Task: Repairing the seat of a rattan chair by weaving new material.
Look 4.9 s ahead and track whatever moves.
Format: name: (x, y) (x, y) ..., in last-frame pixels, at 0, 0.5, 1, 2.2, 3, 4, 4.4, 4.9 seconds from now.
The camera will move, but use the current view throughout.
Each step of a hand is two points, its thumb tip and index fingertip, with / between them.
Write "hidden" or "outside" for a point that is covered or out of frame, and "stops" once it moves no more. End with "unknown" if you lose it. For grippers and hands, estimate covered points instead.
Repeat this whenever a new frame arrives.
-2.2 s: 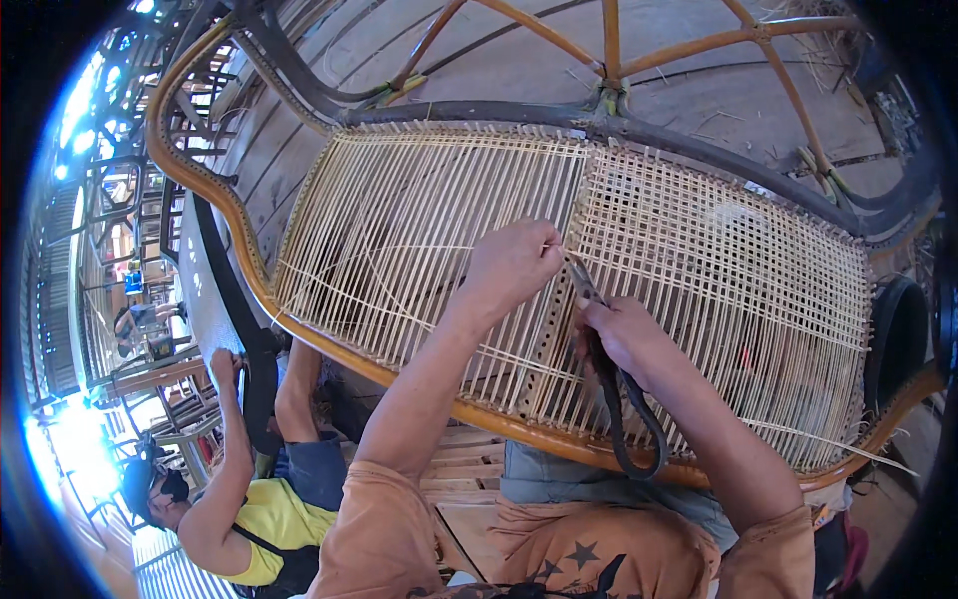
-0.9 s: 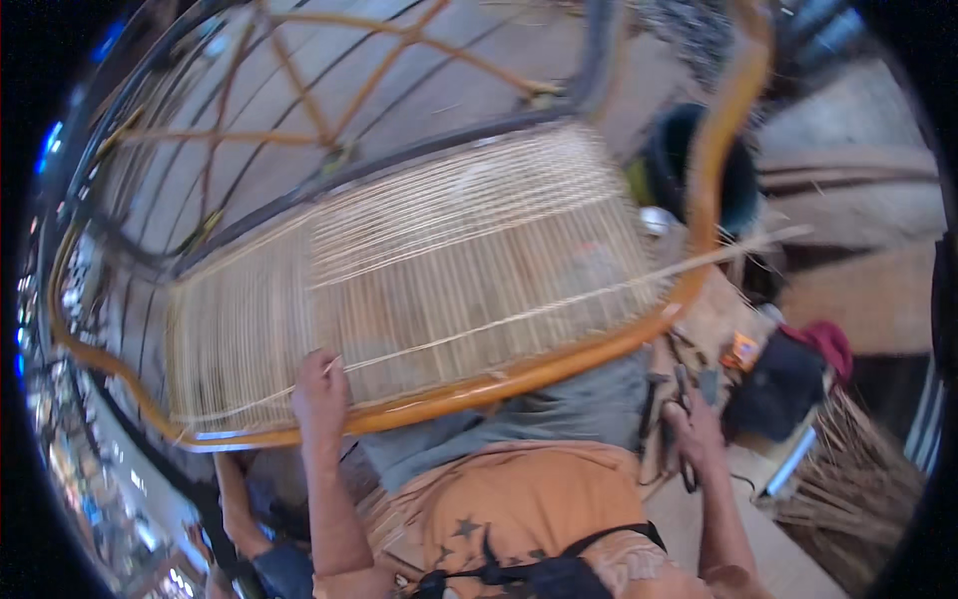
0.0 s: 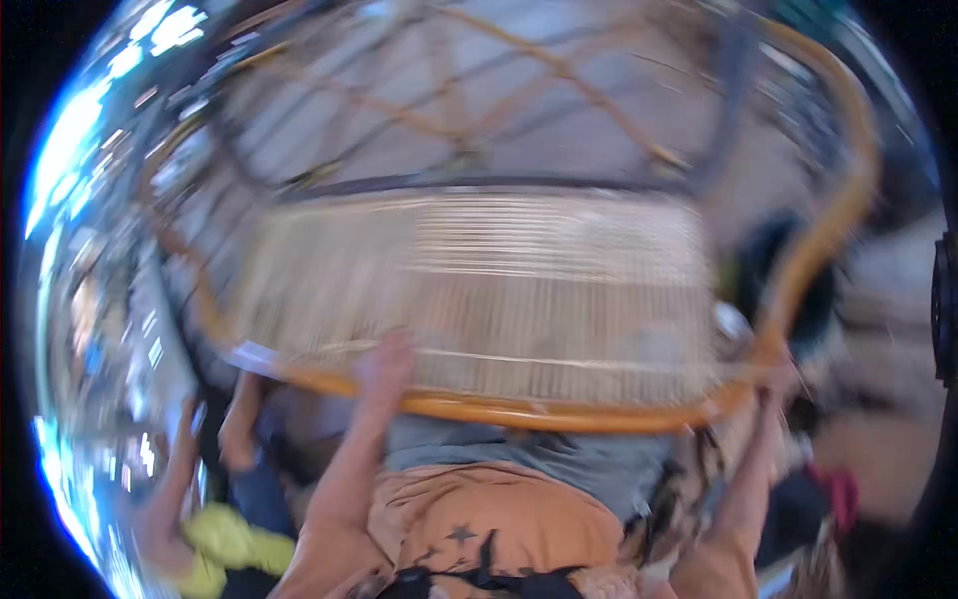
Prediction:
long loose rattan strand: (362, 330) (388, 326) (392, 338) (400, 321) (413, 307) (336, 342) (341, 342) (350, 336)
left hand: (411, 347)/(411, 334) (449, 337)/(446, 332) (455, 335)/(450, 327) (463, 321)/(455, 315) (476, 322)/(468, 313) (429, 334)/(426, 330) (424, 335)/(422, 332) (448, 346)/(445, 345)
right hand: (748, 311)/(761, 305) (392, 181)/(397, 168) (365, 200)/(367, 189) (277, 170)/(276, 164) (242, 172)/(238, 171) (766, 361)/(758, 353) (767, 355)/(758, 346) (785, 439)/(775, 441)

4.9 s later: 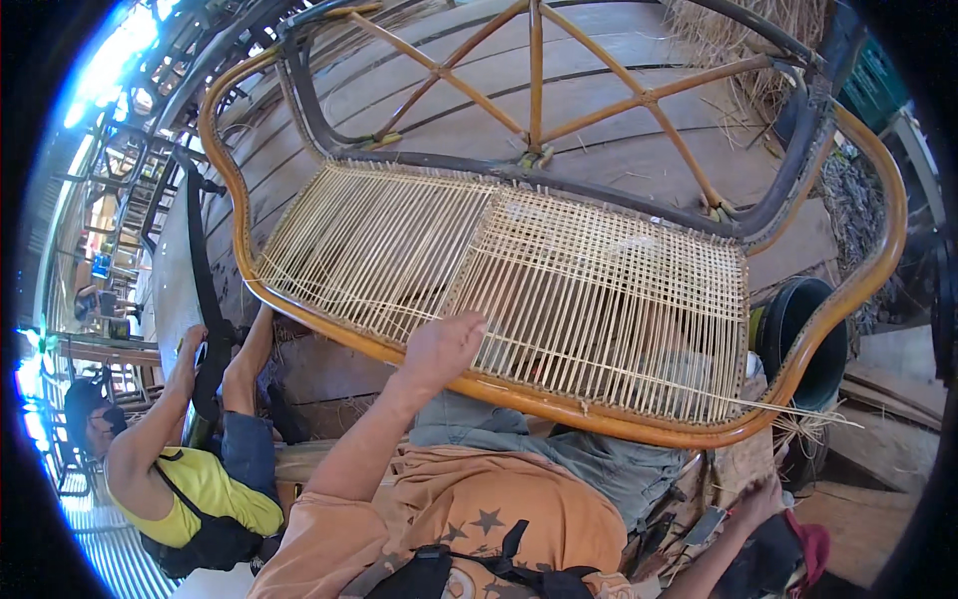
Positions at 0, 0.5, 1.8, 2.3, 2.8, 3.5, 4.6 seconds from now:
small glue stick with white tip: hidden (488, 287) (477, 260) (480, 257) (482, 262) (432, 274) (433, 289)
left hand: (486, 330)/(481, 329) (493, 307)/(498, 295) (471, 273)/(480, 285) (476, 269)/(481, 284) (475, 275)/(480, 290) (428, 292)/(440, 302) (426, 307)/(439, 312)
right hand: (777, 474)/(767, 475) (502, 313)/(504, 311) (494, 257)/(494, 241) (494, 259)/(495, 235) (493, 255)/(496, 236) (502, 254)/(498, 245) (519, 263)/(497, 245)

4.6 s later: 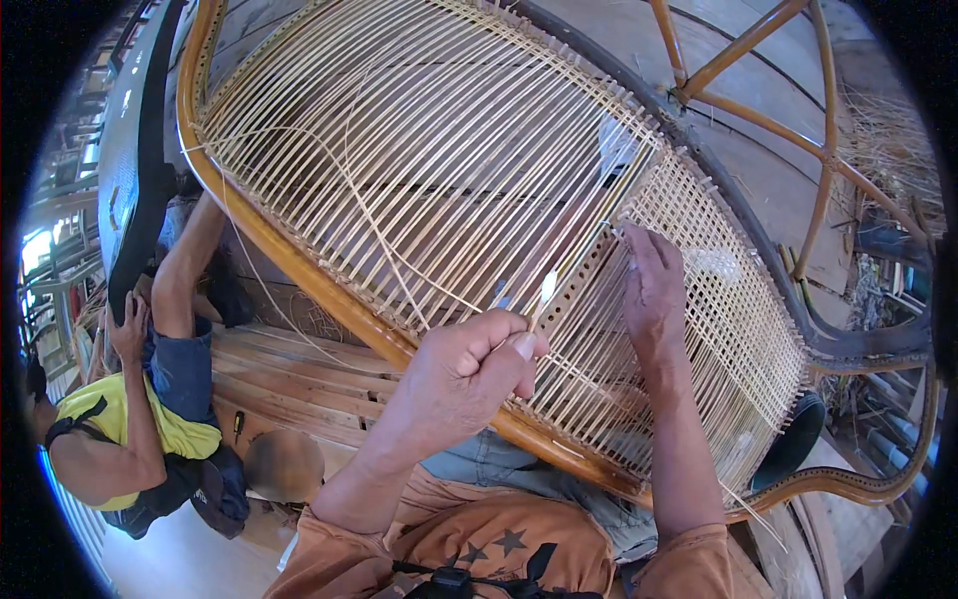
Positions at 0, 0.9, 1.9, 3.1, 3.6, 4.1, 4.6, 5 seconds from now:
small glue stick with white tip: (542, 304) (670, 490) hidden hidden hidden hidden hidden hidden
long loose rattan strand: (352, 187) (352, 187) (352, 187) (352, 187) (302, 229) (406, 366) (313, 346) (281, 329)
left hand: (525, 341)/(540, 352) (666, 503)/(658, 496) (751, 454)/(747, 448) (542, 359)/(528, 354) (529, 462)/(521, 445) (571, 485)/(571, 475) (612, 458)/(604, 455) (625, 336)/(623, 314)
right hand: (636, 265)/(620, 223) (694, 551)/(706, 542) (679, 531)/(687, 528) (687, 538)/(669, 536) (656, 483)/(673, 471) (638, 459)/(648, 456) (725, 469)/(726, 462) (720, 375)/(715, 365)

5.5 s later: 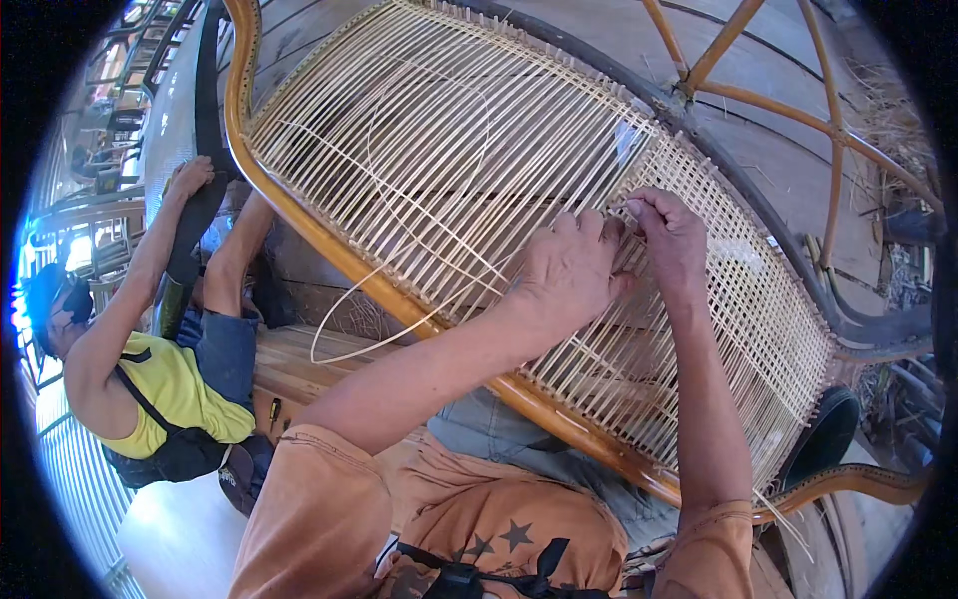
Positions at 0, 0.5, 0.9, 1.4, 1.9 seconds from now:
long loose rattan strand: (314, 356) (319, 356) (316, 357) (320, 362) (333, 361)
left hand: (621, 281)/(606, 236) (618, 272)/(604, 236) (595, 264)/(589, 245) (604, 208)/(592, 203) (608, 209)/(601, 195)
right hand: (634, 206)/(633, 197) (627, 208)/(627, 201) (624, 214)/(623, 211) (746, 361)/(745, 348) (730, 455)/(735, 441)

